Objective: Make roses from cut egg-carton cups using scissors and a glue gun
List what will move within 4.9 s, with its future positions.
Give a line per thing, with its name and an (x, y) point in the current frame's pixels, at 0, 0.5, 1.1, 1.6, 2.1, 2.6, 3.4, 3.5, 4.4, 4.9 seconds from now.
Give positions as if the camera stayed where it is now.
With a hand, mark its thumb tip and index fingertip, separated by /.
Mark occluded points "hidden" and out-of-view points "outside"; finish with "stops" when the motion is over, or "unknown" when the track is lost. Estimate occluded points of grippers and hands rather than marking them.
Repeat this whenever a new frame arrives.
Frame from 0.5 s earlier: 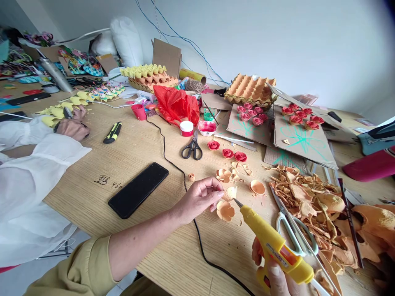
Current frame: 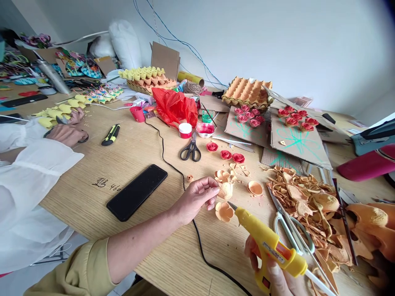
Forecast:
yellow hot glue gun: hidden (318, 238) (311, 234) (304, 234) (307, 248) (314, 241) (288, 239) (283, 238) (273, 222) (272, 219)
inner orange petal cup: (225, 191) (219, 179) (221, 183) (223, 186) (222, 186) (222, 186) (223, 186) (222, 185) (221, 182) (220, 181)
thin wooden stick: hidden hidden hidden hidden (256, 230) (250, 246) (250, 242) (248, 235) (243, 228) (244, 203)
left hand: (223, 189)/(217, 191) (216, 180)/(210, 182) (217, 183)/(213, 184) (219, 185)/(214, 186) (220, 186)/(215, 187) (219, 186)/(214, 186) (218, 186)/(214, 184) (218, 186)/(214, 184) (216, 182)/(212, 181) (216, 182)/(212, 182)

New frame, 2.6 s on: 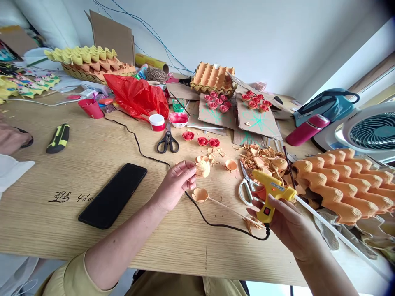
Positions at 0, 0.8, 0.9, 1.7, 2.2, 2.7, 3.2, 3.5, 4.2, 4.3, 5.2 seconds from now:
yellow hot glue gun: (272, 190) (256, 194) (253, 194) (245, 186) stops
inner orange petal cup: (203, 169) (203, 168) (202, 167) (201, 165) (200, 165) (201, 164) (204, 171) (206, 176) (214, 181) (215, 180) (213, 191)
thin wooden stick: (231, 210) (231, 209) (229, 203) (225, 199) (223, 179) (249, 189) (279, 200) stops
left hand: (200, 168)/(196, 170) (199, 169)/(195, 169) (199, 169)/(195, 169) (197, 166)/(193, 167) (196, 165)/(193, 167) (197, 166)/(193, 167) (203, 175)/(202, 178) (204, 180)/(206, 185) (209, 192)/(207, 177) (209, 194)/(206, 175) (207, 197)/(210, 188)
right hand: (267, 194)/(261, 189) (258, 206)/(250, 203) (257, 204)/(247, 202) (245, 203)/(245, 203) (232, 192)/(231, 199) unknown

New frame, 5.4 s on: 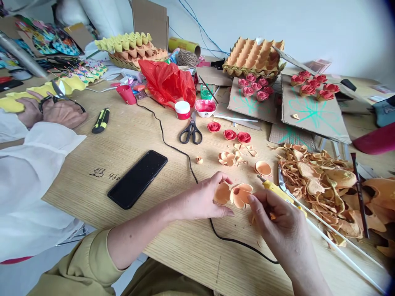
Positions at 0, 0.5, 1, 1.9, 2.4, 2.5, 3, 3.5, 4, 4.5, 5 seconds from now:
outer orange petal cup: (222, 193) (223, 195) (225, 196) (227, 196) (228, 192) (230, 194) (231, 201) (230, 201) (230, 201) (230, 201) (226, 198)
inner orange petal cup: (241, 195) (234, 196) (232, 195) (233, 195) (233, 192) (231, 193) (231, 199) (231, 199) (231, 200) (231, 200) (227, 197)
left hand: (230, 213)/(232, 188) (230, 212)/(237, 191) (232, 207)/(239, 188) (232, 209)/(238, 189) (240, 208)/(238, 189) (240, 204)/(239, 190) (237, 188)/(245, 194) (235, 185)/(244, 193) (236, 189)/(243, 193) (234, 195)/(242, 196) (230, 198)/(239, 197)
right hand: (249, 197)/(250, 211) (242, 199)/(246, 213) (239, 199)/(245, 214) (238, 197)/(248, 215) (242, 195)/(248, 207) (246, 193)/(249, 201) (240, 194)/(241, 202) (240, 194)/(242, 200) (237, 195)/(239, 198) (241, 195)/(240, 194) (242, 195)/(241, 196)

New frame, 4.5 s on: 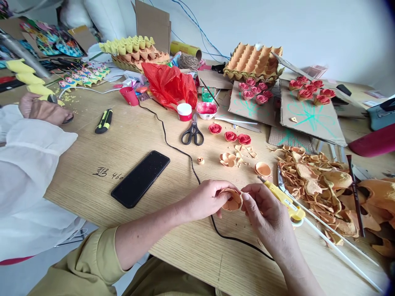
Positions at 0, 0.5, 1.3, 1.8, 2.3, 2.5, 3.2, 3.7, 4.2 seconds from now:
left hand: (235, 195)/(243, 196) (232, 197)/(240, 196) (225, 194)/(235, 195) (225, 196)/(240, 197) (228, 196)/(238, 195) (227, 197)/(237, 201) (229, 200)/(237, 202) (227, 199)/(236, 201) (225, 196)/(230, 202)
right hand: (242, 195)/(241, 194) (244, 194)/(242, 195) (234, 201)/(236, 195) (235, 201)/(236, 198) (236, 200)/(236, 197) (235, 200)/(233, 196) (237, 199)/(233, 197) (236, 200)/(231, 197) (236, 196)/(230, 199)

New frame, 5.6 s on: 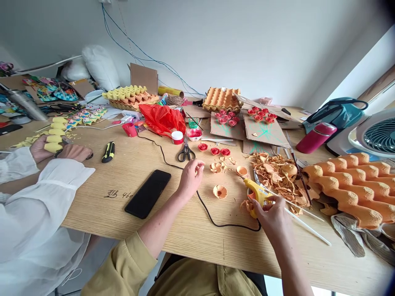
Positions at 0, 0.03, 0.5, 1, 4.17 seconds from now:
yellow hot glue gun: (256, 192) (256, 193) (276, 193) (256, 182) (256, 179)
small rolled carton bud: (198, 169) (198, 169) (198, 169) (195, 169) (204, 162)
left hand: (201, 166)/(205, 170) (202, 167)/(205, 171) (194, 160)/(196, 163) (197, 173)/(199, 170) (208, 161)/(209, 160)
right hand: (251, 198)/(268, 201) (252, 198)/(269, 201) (271, 204)/(270, 204) (260, 192)/(250, 186) (261, 191)/(246, 192)

